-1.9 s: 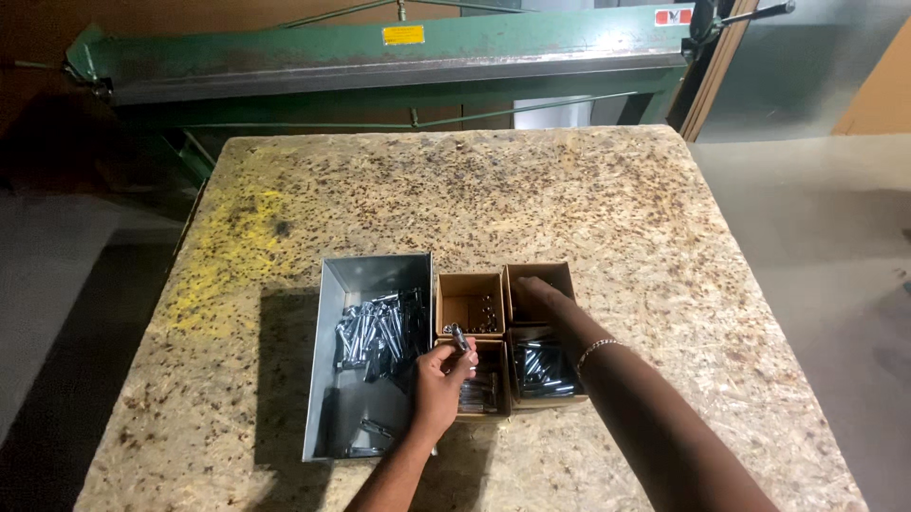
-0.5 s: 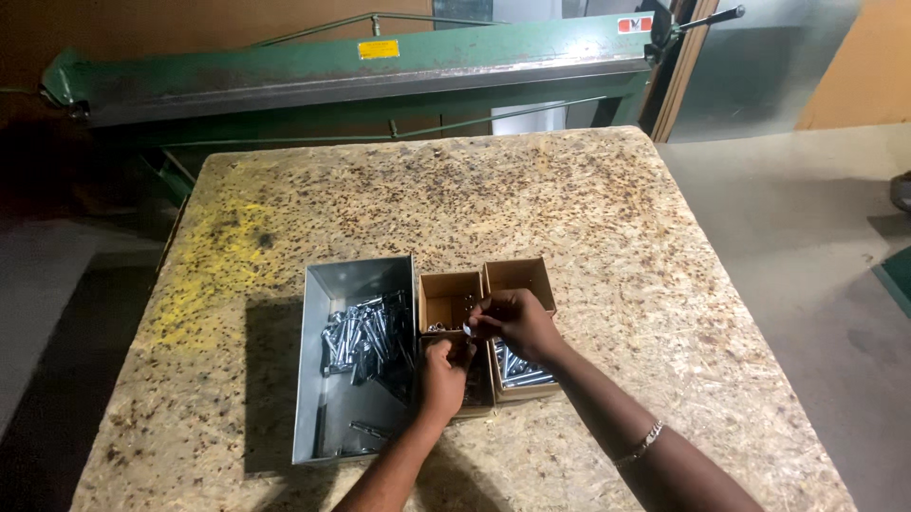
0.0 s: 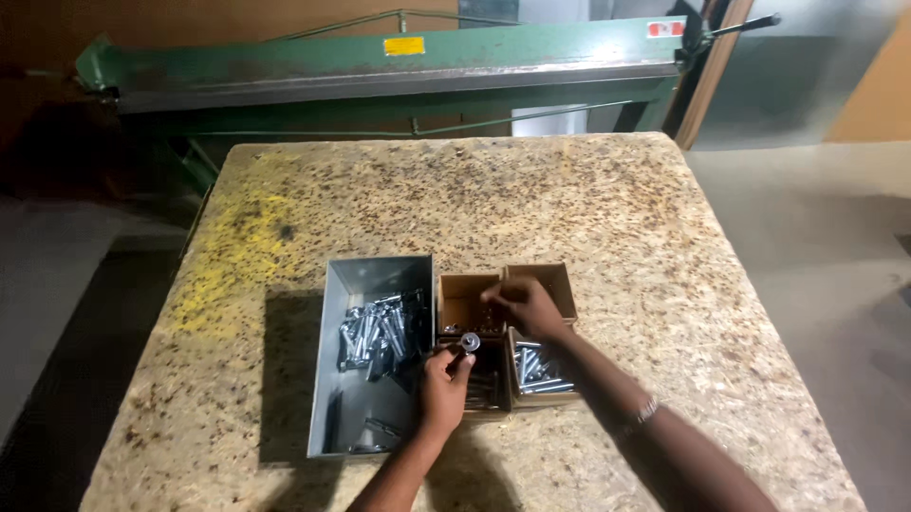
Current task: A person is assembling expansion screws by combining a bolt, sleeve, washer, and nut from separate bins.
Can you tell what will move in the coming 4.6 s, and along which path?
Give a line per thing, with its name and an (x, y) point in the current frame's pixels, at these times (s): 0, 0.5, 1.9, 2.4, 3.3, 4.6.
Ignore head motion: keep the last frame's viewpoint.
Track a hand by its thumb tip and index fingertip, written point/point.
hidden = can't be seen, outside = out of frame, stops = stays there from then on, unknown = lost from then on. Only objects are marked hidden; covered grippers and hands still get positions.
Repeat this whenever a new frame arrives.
metal bolt with sleeve: (461, 354) (440, 354) (508, 341) (501, 336) (497, 339) (383, 336)
round metal washer: (470, 341) (448, 341) hidden hidden hidden hidden
left hand: (472, 359)/(474, 351) (453, 357)/(454, 365) (511, 343)/(518, 336) (500, 348)/(498, 341) (469, 345)/(496, 338) (392, 331)/(389, 332)
right hand: (490, 302)/(481, 306) (463, 313)/(467, 311) (528, 324)/(517, 323) (518, 333)/(524, 325) (520, 327)/(525, 321) (574, 340)/(564, 320)

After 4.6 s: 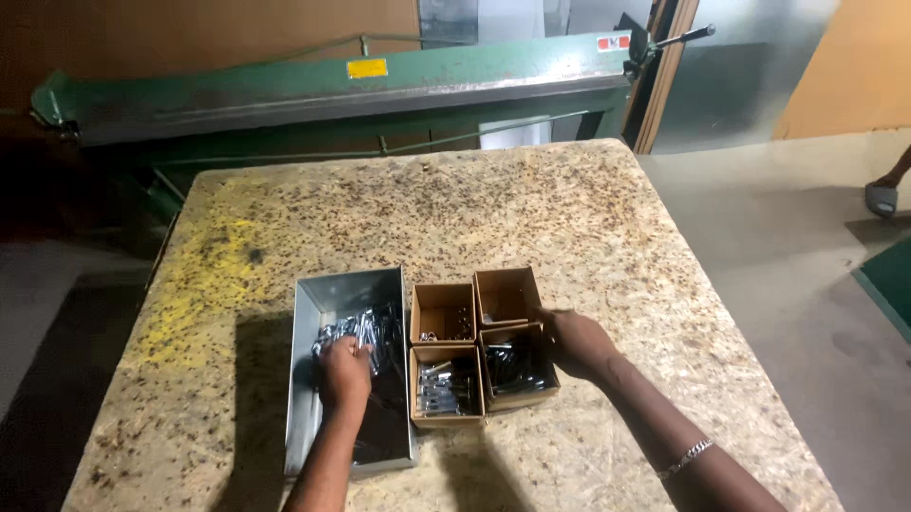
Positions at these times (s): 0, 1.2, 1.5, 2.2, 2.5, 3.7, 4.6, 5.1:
metal expansion sleeve: hidden (451, 361) (454, 343) (454, 337) (455, 332) (432, 344) (443, 344) (440, 363)
round metal washer: hidden hidden hidden hidden hidden hidden (479, 292) (441, 350)
left hand: (364, 344)/(361, 344) (453, 364)/(453, 356) (435, 338)/(438, 334) (448, 336)/(445, 328) (452, 334)/(449, 327) (441, 350)/(442, 333) (445, 353)/(449, 341) (431, 379)/(448, 364)
right hand: (540, 337)/(530, 318) (504, 371)/(507, 371) (513, 369)/(506, 364) (511, 331)/(515, 302) (507, 325)/(517, 308) (504, 285)/(493, 286) (478, 296)/(476, 294) (445, 343)/(445, 347)

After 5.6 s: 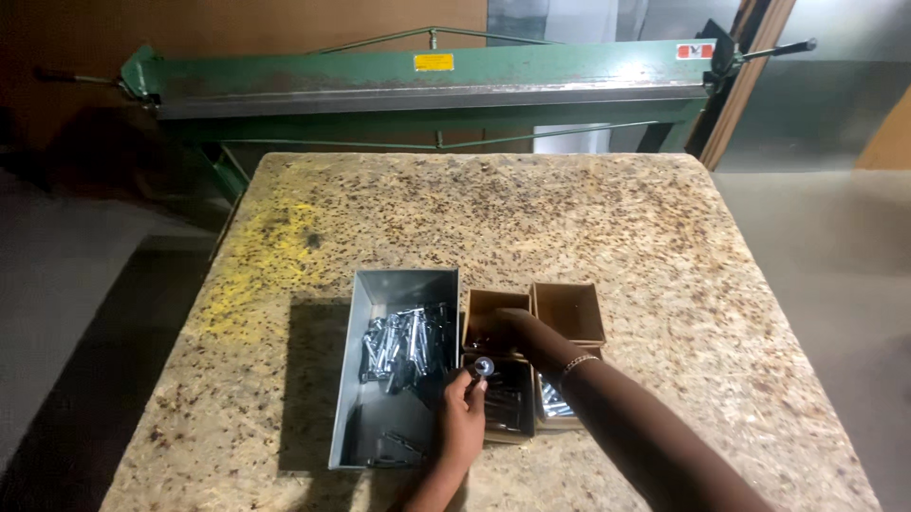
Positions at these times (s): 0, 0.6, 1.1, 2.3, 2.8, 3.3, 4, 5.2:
metal expansion sleeve: (477, 377) (486, 362) (479, 358) (525, 352) (524, 353) (522, 354) (526, 351) (531, 349)
round metal washer: (484, 367) (492, 351) (484, 347) hidden hidden hidden hidden hidden
left hand: (480, 382)/(491, 378) (492, 370)/(491, 382) (485, 364)/(492, 369) (529, 364)/(525, 362) (523, 367)/(518, 356) (517, 376)/(521, 372) (520, 373)/(516, 369) (514, 373)/(527, 368)
right hand: (493, 345)/(492, 338) (484, 339)/(487, 339) (496, 319)/(495, 325) (557, 352)/(552, 335) (557, 352)/(549, 344) (547, 357)/(554, 341) (555, 347)/(555, 342) (553, 352)/(557, 343)

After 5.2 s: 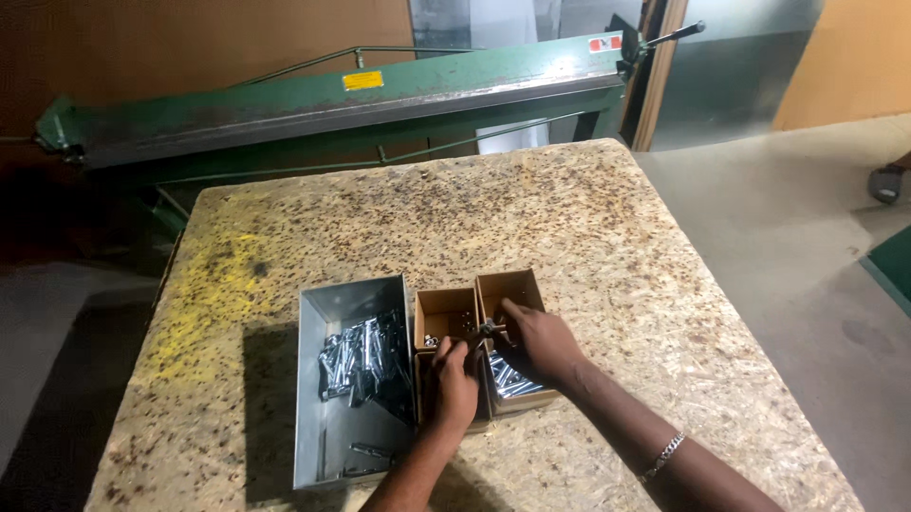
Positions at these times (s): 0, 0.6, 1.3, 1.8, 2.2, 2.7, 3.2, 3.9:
metal expansion sleeve: (477, 338) (463, 351) (388, 327) hidden hidden hidden hidden hidden
small hex nut: (490, 329) (476, 342) hidden hidden hidden hidden hidden hidden
silver threaded bolt: hidden hidden hidden hidden hidden hidden (517, 333) (497, 341)
left hand: (465, 364)/(476, 357) (462, 361)/(459, 363) (392, 347)/(393, 338) (397, 349)/(401, 340) (449, 372)/(454, 373) (442, 379)/(446, 383) (448, 355)/(440, 343) (454, 349)/(449, 339)
right hand: (495, 337)/(497, 328) (480, 349)/(485, 340) (522, 344)/(519, 327) (544, 349)/(537, 345) (524, 370)/(520, 371) (512, 392)/(511, 380) (518, 330)/(528, 314) (511, 339)/(521, 332)

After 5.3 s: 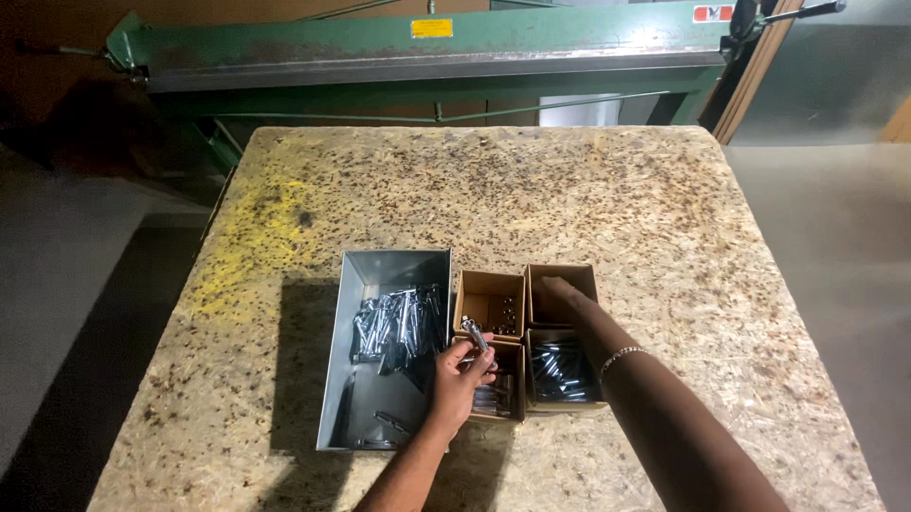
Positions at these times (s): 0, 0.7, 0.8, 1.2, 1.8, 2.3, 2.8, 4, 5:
metal expansion sleeve: (475, 337) (490, 338) (490, 339) (488, 350) (464, 348) (437, 352) (449, 341) (519, 332) (513, 329)
round metal washer: hidden (528, 295) (514, 319) (497, 340) (472, 335) (442, 337) (453, 327) hidden hidden
left hand: (492, 353)/(492, 338) (494, 350)/(498, 335) (490, 350)/(494, 338) (488, 359)/(498, 356) (472, 353)/(479, 352) (447, 355)/(454, 360) (460, 344)/(466, 343) (517, 349)/(504, 338) (509, 350)/(502, 348)
right hand: (536, 303)/(536, 304) (532, 297)/(528, 288) (524, 317)/(520, 309) (500, 337)/(496, 332) (502, 299)/(502, 299) (475, 316)/(477, 316) (480, 311)/(487, 314) (541, 337)/(547, 330) (538, 336)/(541, 331)

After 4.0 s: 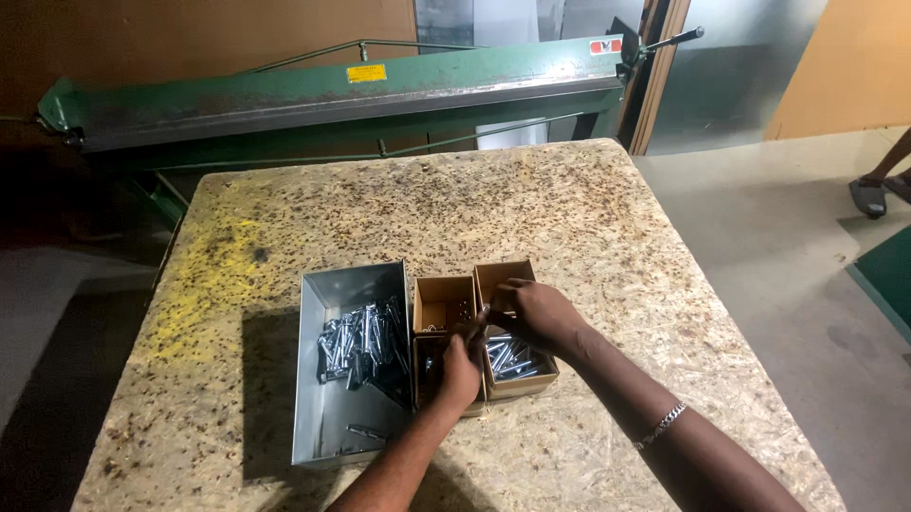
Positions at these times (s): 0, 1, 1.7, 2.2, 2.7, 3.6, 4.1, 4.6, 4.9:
metal expansion sleeve: (475, 329) (471, 329) (469, 331) (466, 330) (435, 324) hidden hidden hidden hidden
left hand: (476, 344)/(464, 336) (470, 348)/(463, 347) (459, 339)/(464, 346) (456, 340)/(466, 341) (438, 340)/(438, 337) (338, 348)/(334, 354) (447, 360)/(451, 363) (444, 379)/(449, 383) (451, 342)/(459, 330)
right hand: (489, 317)/(495, 312) (486, 317)/(490, 314) (484, 321)/(487, 315) (490, 327)/(484, 312) (489, 330)/(489, 310) (532, 329)/(523, 308) (514, 368)/(518, 361) (505, 361)/(508, 364) (500, 332)/(490, 328)

